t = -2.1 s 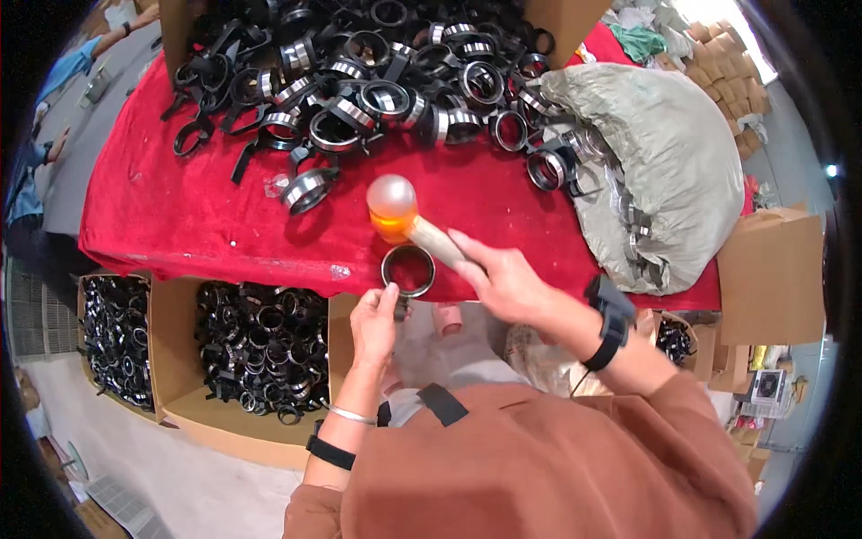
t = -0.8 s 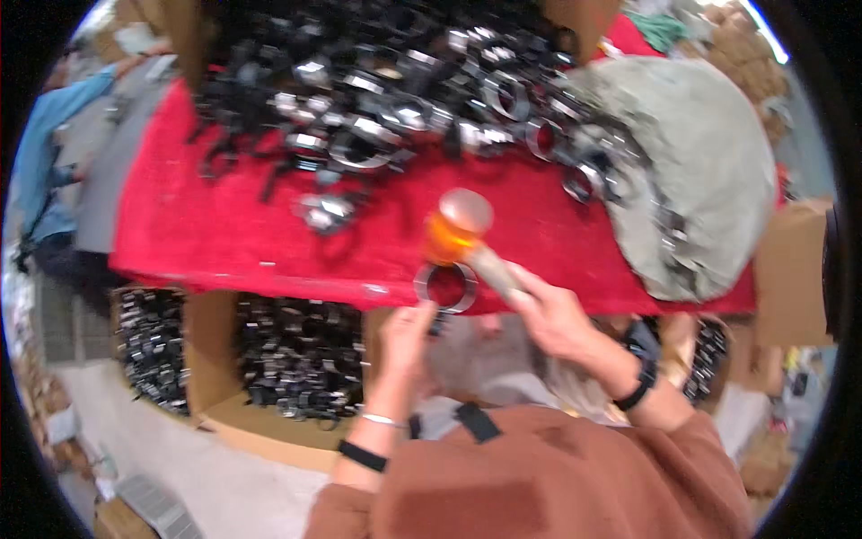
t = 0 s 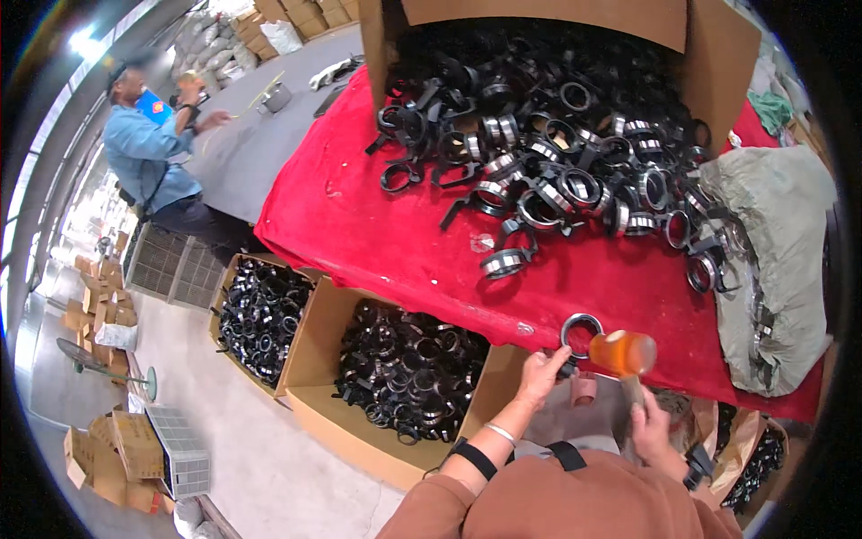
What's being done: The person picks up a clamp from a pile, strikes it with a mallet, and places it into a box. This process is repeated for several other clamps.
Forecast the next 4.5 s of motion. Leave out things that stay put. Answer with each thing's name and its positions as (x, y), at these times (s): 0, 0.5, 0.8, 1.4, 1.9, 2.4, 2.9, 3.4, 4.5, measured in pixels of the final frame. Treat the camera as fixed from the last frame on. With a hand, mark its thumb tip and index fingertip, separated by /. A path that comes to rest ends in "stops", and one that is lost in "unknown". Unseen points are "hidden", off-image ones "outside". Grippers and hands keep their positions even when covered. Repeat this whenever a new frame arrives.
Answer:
orange-headed mallet with wooden handle: (626, 367) (608, 370) (668, 355) (668, 379) (667, 381) (669, 366) (669, 359) (665, 295) (598, 311)
black clamp with steel ring: (582, 336) (556, 340) (408, 368) hidden hidden hidden hidden hidden hidden
black clamp with steel ring: (702, 272) (702, 272) (702, 272) (702, 272) (719, 232) (566, 347) (575, 341) (575, 341) (582, 340)
left hand: (561, 348)/(565, 361) (535, 354)/(537, 364) (392, 382)/(388, 383) (653, 261)/(663, 243) (694, 241)/(688, 226) (556, 373)/(555, 380) (560, 347)/(563, 367) (560, 347)/(562, 366) (565, 344)/(569, 361)
right hand: (645, 404)/(646, 381) (628, 412)/(630, 390) (672, 398)/(671, 385) (674, 414)/(664, 419) (677, 413)/(667, 416) (671, 411)/(669, 404) (658, 419)/(669, 378) (651, 379)/(661, 332) (623, 355)/(626, 317)

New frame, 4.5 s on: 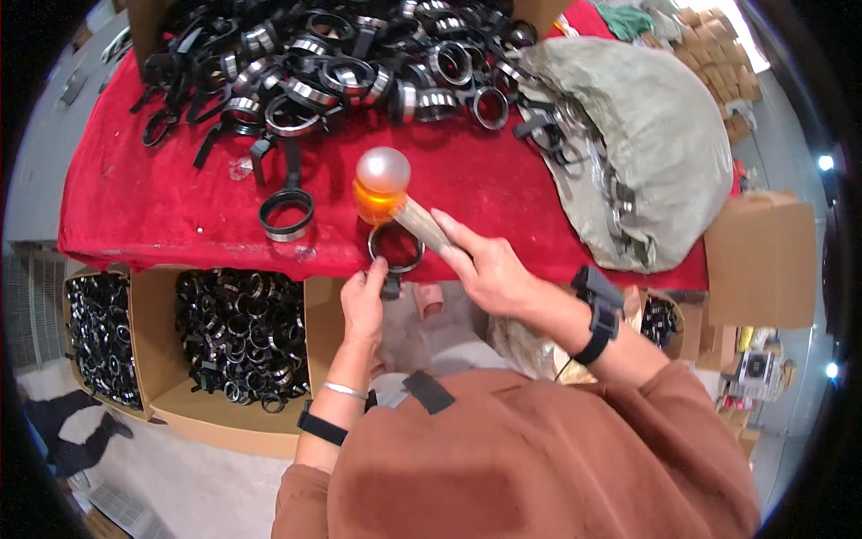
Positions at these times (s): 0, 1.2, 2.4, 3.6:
orange-headed mallet with wooden handle: (400, 206) (473, 255) (424, 211) (448, 258)
left hand: (375, 255)/(388, 274) (393, 267)/(392, 275) (390, 268)/(387, 281) (379, 275)/(377, 284)
right hand: (446, 253)/(440, 207) (496, 315)/(496, 277) (454, 260)/(450, 236) (474, 310)/(468, 290)

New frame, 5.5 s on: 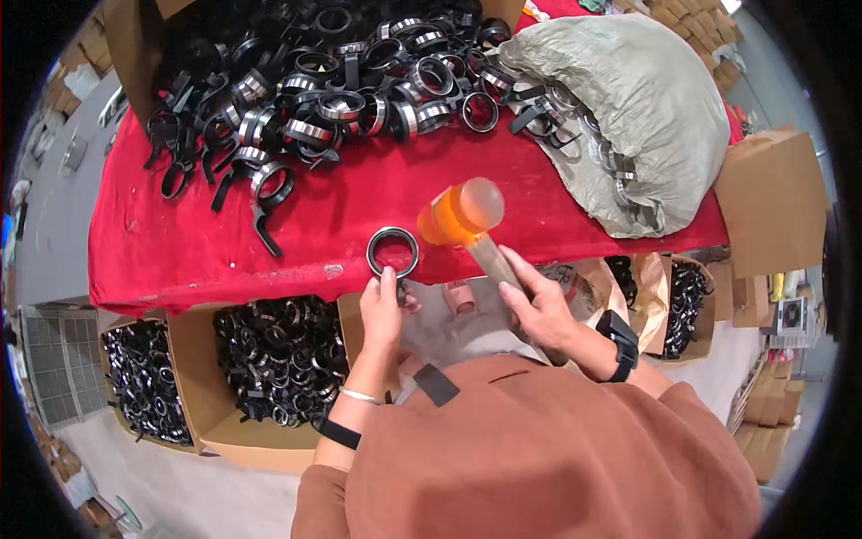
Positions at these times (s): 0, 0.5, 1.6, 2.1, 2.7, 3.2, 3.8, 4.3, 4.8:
orange-headed mallet with wooden handle: (474, 236) (444, 200) (413, 143) (489, 180) (461, 280) (395, 228) (452, 205) (473, 229) (470, 226)
black clamp with steel ring: (392, 252) (392, 253) (395, 253) (393, 252) (394, 248) (397, 252) (361, 302) hidden hidden
black clamp with steel ring: (272, 183) (272, 183) (272, 183) (272, 183) (272, 183) (272, 183) (272, 183) (272, 183) (364, 234)
left hand: (385, 270)/(400, 281) (383, 269)/(399, 283) (376, 268)/(397, 280) (376, 269)/(396, 283) (380, 268)/(396, 281) (386, 267)/(396, 279) (342, 322)/(351, 326) (250, 254)/(224, 239) (386, 289)/(360, 265)
right hand: (502, 293)/(502, 254) (490, 283)/(481, 226) (467, 227)/(453, 184) (495, 266)/(486, 245) (482, 314)/(491, 302) (426, 270)/(442, 267) (477, 253)/(483, 260) (499, 268)/(508, 284) (497, 268)/(501, 282)

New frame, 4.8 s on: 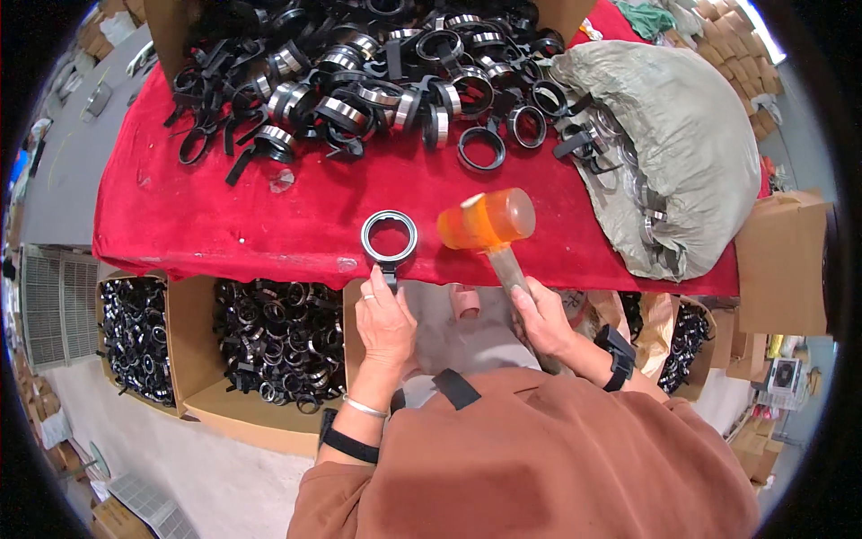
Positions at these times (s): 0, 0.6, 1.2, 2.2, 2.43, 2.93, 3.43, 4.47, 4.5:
orange-headed mallet with wooden handle: (496, 243) (462, 262) (480, 275) (461, 217) (517, 179) (508, 276) (422, 195) (442, 207) (447, 201)
black clamp with steel ring: (388, 237) (407, 255) stops
left hand: (398, 291)/(376, 263) (406, 273)/(412, 286) (397, 271)/(410, 286) (402, 264)/(410, 279) (399, 268)/(409, 282) (401, 268)/(412, 282) (400, 269)/(411, 281) stops
right hand: (515, 290)/(517, 304) (487, 315)/(497, 310) (501, 323)/(510, 313) (506, 267)/(505, 227) (530, 272)/(526, 231) (513, 329)/(513, 291) (461, 278)/(457, 232) (474, 261)/(471, 238) (479, 259)/(476, 235)

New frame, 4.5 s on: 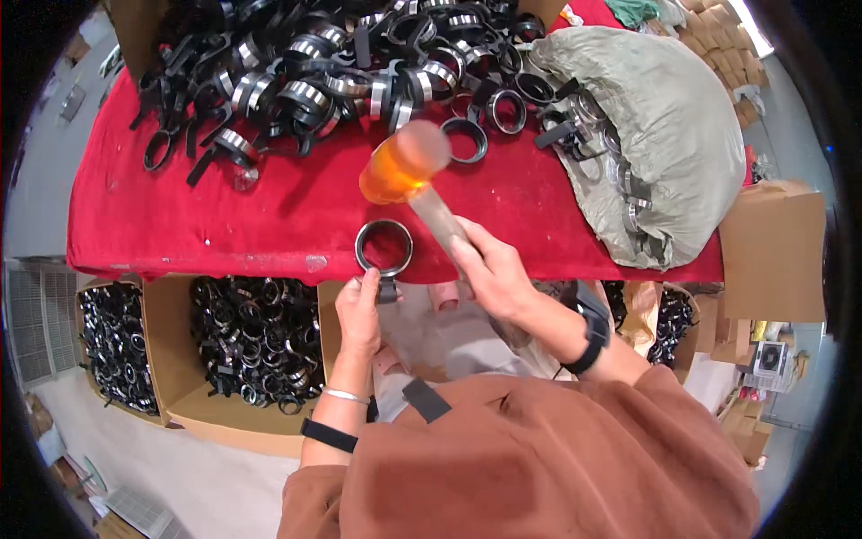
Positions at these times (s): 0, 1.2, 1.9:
orange-headed mallet with wooden handle: (420, 191) (548, 212) (595, 139)
black clamp with steel ring: (384, 248) (234, 321) hidden
left hand: (373, 271)/(385, 283) (198, 338)/(197, 334) (442, 238)/(435, 212)
right hand: (456, 253)/(452, 227) (555, 266)/(549, 249) (686, 192)/(678, 167)

